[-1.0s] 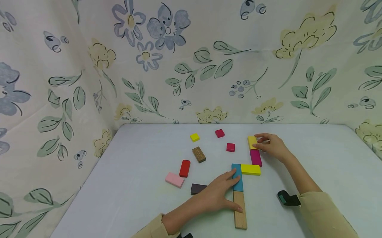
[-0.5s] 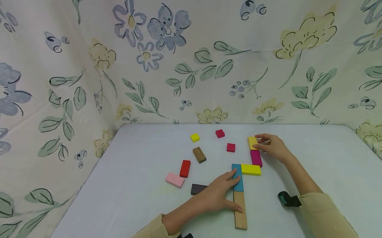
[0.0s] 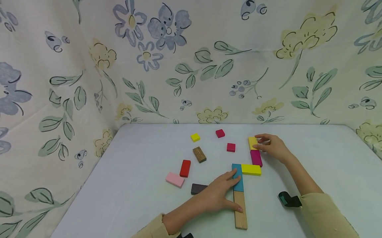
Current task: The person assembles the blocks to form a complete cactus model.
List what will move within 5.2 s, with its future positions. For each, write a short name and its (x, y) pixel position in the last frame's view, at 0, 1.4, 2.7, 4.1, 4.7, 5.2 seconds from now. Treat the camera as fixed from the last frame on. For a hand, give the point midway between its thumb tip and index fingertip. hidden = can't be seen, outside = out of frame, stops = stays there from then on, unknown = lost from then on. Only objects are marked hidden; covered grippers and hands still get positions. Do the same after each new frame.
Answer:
small crimson square block: (231, 147) (231, 147) (232, 149) (235, 156) (236, 159) (236, 160)
right hand: (256, 143) (241, 140) (231, 147) (234, 156) (235, 158) (235, 160)

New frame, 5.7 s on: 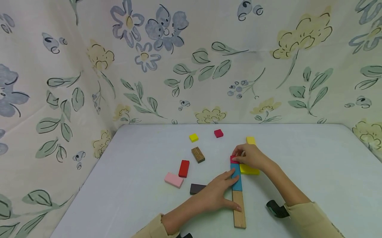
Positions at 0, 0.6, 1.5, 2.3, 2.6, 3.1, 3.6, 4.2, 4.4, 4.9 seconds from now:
right hand: (233, 160) (237, 157) (246, 169) (248, 164) (254, 151) (252, 143) (252, 144) (251, 148) (250, 153) (245, 161)

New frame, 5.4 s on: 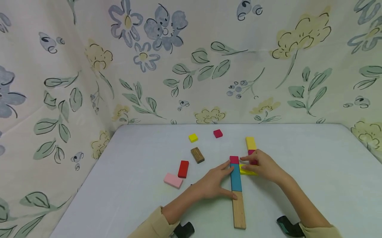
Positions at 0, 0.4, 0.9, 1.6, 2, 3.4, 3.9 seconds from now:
dark brown rectangular block: (192, 185) (192, 185) (192, 185) (192, 185) (192, 185) (207, 185) (212, 184)
left hand: (237, 182) (237, 182) (237, 182) (236, 180) (227, 179) (211, 188) (216, 184)
right hand: (242, 165) (241, 168) (241, 168) (247, 162) (252, 162) stops

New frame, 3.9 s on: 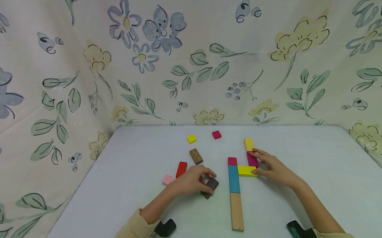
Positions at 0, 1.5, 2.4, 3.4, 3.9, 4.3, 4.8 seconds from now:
dark brown rectangular block: (209, 187) (223, 162) (230, 146) (230, 147) (230, 148) stops
left hand: (215, 186) (225, 162) (232, 144) (232, 146) stops

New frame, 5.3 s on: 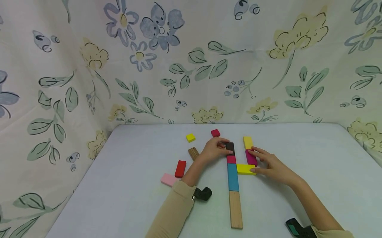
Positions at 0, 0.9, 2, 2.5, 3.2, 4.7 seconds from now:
light pink rectangular block: (170, 180) (170, 180) (170, 180) (170, 180) (170, 181) (192, 161)
left hand: (231, 148) (231, 146) (197, 147) (179, 164) (170, 182) (192, 162)

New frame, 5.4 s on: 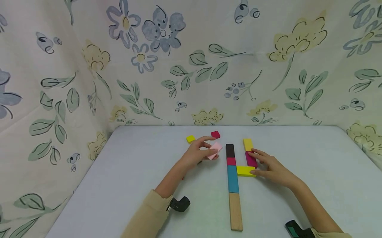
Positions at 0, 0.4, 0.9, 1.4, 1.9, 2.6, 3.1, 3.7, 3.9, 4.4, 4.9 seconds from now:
light pink rectangular block: (214, 151) (220, 146) (227, 140) (230, 135) stops
left hand: (216, 146) (224, 141) (228, 135) (230, 130) (229, 130) (228, 132) (230, 134) (230, 134) (229, 135) (229, 135) (227, 132)

